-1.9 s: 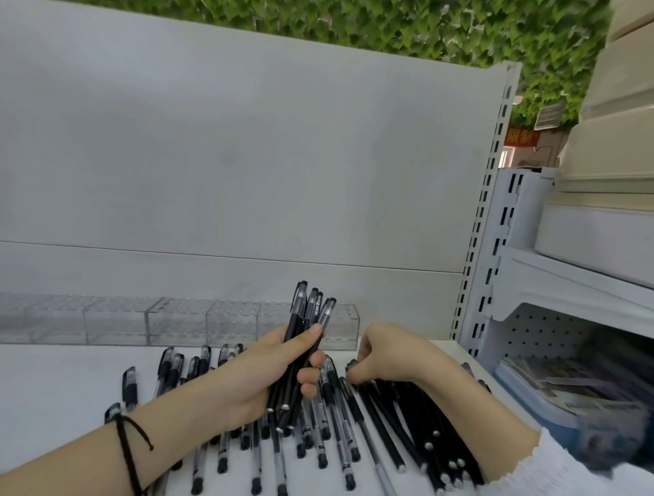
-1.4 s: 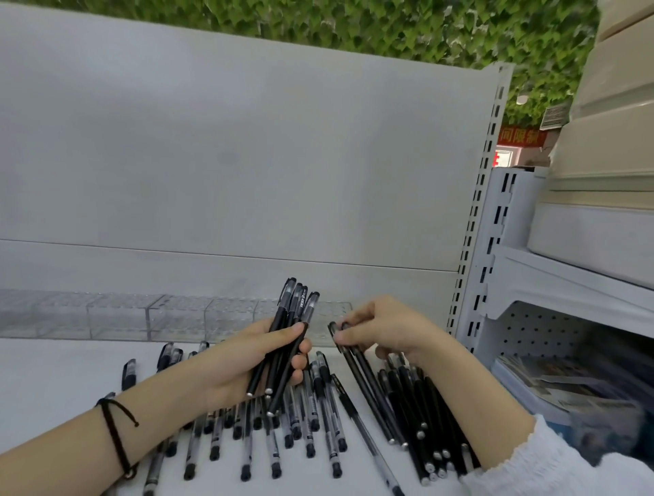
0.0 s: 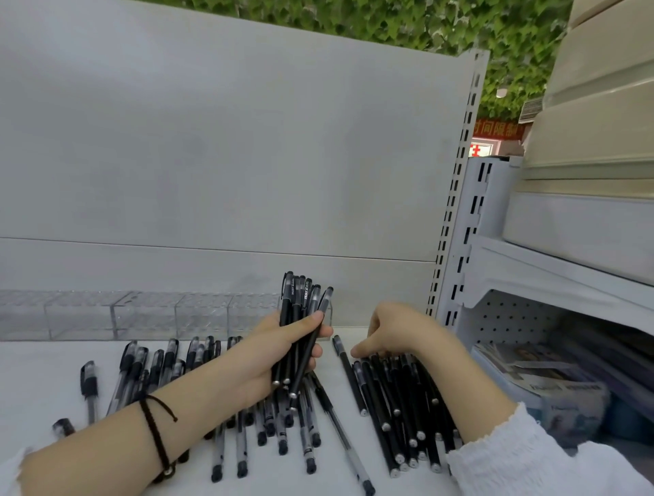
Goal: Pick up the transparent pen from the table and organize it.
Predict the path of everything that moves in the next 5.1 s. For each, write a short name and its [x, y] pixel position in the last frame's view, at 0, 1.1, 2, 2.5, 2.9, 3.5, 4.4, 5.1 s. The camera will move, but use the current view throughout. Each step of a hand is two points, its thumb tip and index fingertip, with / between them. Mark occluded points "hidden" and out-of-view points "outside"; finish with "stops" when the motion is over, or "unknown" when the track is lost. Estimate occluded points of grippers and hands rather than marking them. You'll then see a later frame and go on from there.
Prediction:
first bunch of black pens: [299, 335] [311, 338] [290, 336] [298, 338] [288, 334] [294, 341] [306, 348] [301, 343]
left hand: [326, 312]/[324, 320] [331, 307]/[347, 323] [322, 308]/[316, 321] [324, 301]/[330, 314] [330, 312]/[309, 316] [328, 318]/[331, 318] [329, 315]/[334, 327] [331, 318]/[329, 326]
right hand: [349, 355]/[373, 347] [323, 287]/[329, 285] [331, 305]/[328, 284] [314, 295]/[321, 284] [328, 333]/[357, 344] [333, 377]/[358, 362] [334, 281]/[336, 292] [348, 353]/[375, 355]

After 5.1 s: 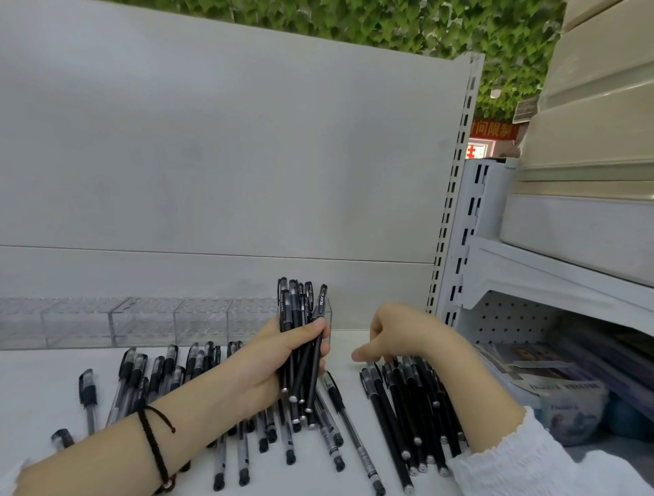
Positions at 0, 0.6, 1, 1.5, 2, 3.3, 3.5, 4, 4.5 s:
first bunch of black pens: [301, 348] [302, 349] [301, 349] [296, 348] [306, 345] [344, 295] [343, 308] [335, 311] [337, 300]
left hand: [331, 321]/[330, 330] [329, 320]/[331, 330] [327, 323]/[329, 328] [320, 317]/[318, 320] [324, 314]/[331, 312] [377, 301]/[357, 266] [372, 324]/[358, 287] [365, 323]/[355, 296] [363, 305]/[345, 271]
right hand: [348, 356]/[376, 358] [328, 355]/[353, 349] [336, 374]/[359, 361] [325, 308]/[333, 311] [319, 299]/[326, 304] [358, 257]/[362, 205] [356, 262]/[352, 224] [353, 270]/[345, 249] [323, 287]/[338, 235]

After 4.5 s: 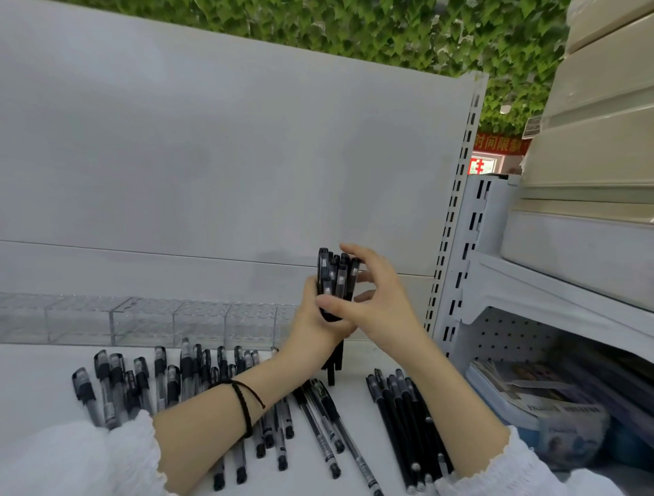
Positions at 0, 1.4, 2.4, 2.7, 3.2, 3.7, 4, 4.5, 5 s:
first bunch of black pens: [335, 309] [132, 310] outside outside outside outside hidden hidden hidden
left hand: [360, 315]/[343, 280] [85, 329]/[102, 295] outside outside outside [160, 397]/[156, 369] [287, 376]/[278, 350] [348, 341]/[340, 319] [346, 342]/[340, 335]
right hand: [320, 296]/[337, 245] [195, 345]/[202, 310] outside outside outside [262, 375]/[271, 340] [371, 353]/[367, 320] [371, 373]/[398, 374] [350, 389]/[381, 375]

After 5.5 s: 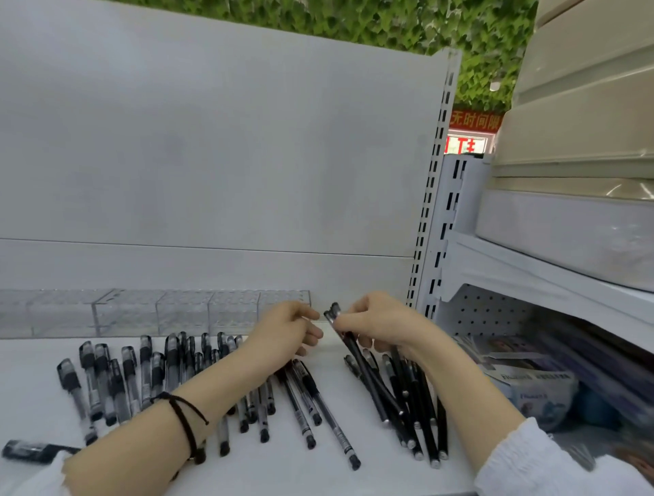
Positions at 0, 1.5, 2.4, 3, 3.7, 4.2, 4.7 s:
second bunch of black pens: [360, 363] [292, 305] [323, 320] [323, 323] [315, 323] [328, 326] [306, 308]
left hand: [300, 325]/[318, 320] [300, 295]/[311, 298] [333, 298]/[338, 318] [338, 312]/[341, 323] [329, 307]/[335, 317] [346, 311]/[349, 317] [326, 295]/[320, 307]
right hand: [332, 323]/[346, 329] [322, 343]/[334, 340] [383, 336]/[414, 334] [355, 351]/[375, 345] [345, 309]/[353, 300] [341, 287]/[341, 284] [354, 367]/[383, 354]

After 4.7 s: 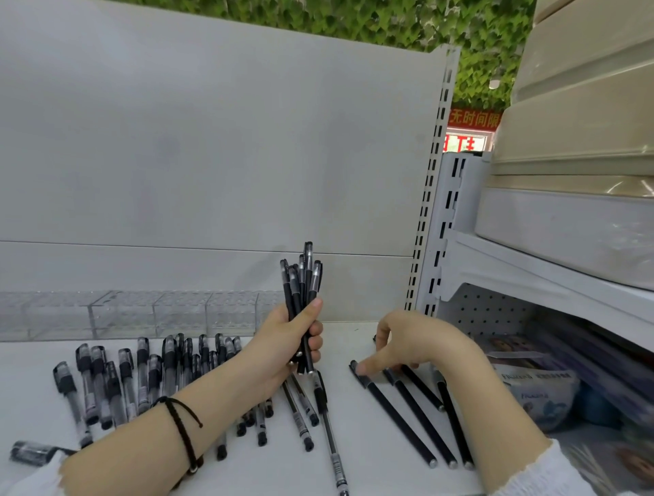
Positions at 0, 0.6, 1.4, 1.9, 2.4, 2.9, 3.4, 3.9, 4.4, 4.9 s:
second bunch of black pens: [304, 309] [305, 313] [305, 320] [333, 341] [322, 332] [319, 329] [320, 332] [317, 331] [325, 320] [334, 298]
left hand: [323, 296]/[318, 308] [324, 301]/[318, 311] [326, 299]/[333, 311] [365, 326]/[357, 331] [349, 317]/[336, 327] [345, 314]/[333, 324] [344, 316]/[339, 321] [341, 314]/[342, 316] [341, 306]/[353, 301] [358, 302]/[357, 293]
right hand: [353, 368]/[382, 354] [344, 367]/[373, 351] [339, 296]/[345, 303] [343, 298]/[350, 305] [431, 368]/[452, 366] [380, 341]/[409, 343] [388, 361]/[395, 352] [363, 307]/[361, 302] [331, 284]/[334, 277] [345, 264]/[338, 259]

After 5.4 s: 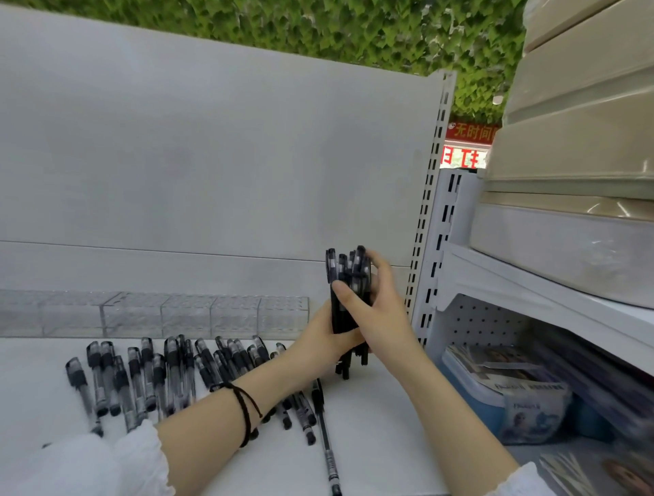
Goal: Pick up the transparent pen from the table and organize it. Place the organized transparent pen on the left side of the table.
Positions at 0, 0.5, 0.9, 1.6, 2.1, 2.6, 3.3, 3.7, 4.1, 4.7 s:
second bunch of black pens: [348, 310] [349, 329] [344, 321] [215, 292] outside outside outside stops
transparent pen with black cap: [51, 453] [51, 453] [51, 453] [51, 453] [51, 453] [51, 453] [51, 453] [51, 453] outside outside
transparent pen with black cap: [327, 440] [327, 440] [327, 440] [327, 440] [327, 440] [327, 440] [327, 440] [327, 440] [327, 440] [339, 415]
left hand: [374, 327]/[373, 295] [377, 343]/[372, 332] [361, 324]/[358, 327] [211, 316]/[205, 306] outside outside outside outside [75, 458]/[106, 419] [81, 397]/[105, 381]
right hand: [335, 280]/[358, 244] [344, 280]/[339, 268] [365, 263]/[358, 251] [289, 336]/[289, 325] [59, 380]/[85, 358] outside outside [70, 362]/[90, 349] [240, 366]/[251, 356] [297, 367]/[301, 353]

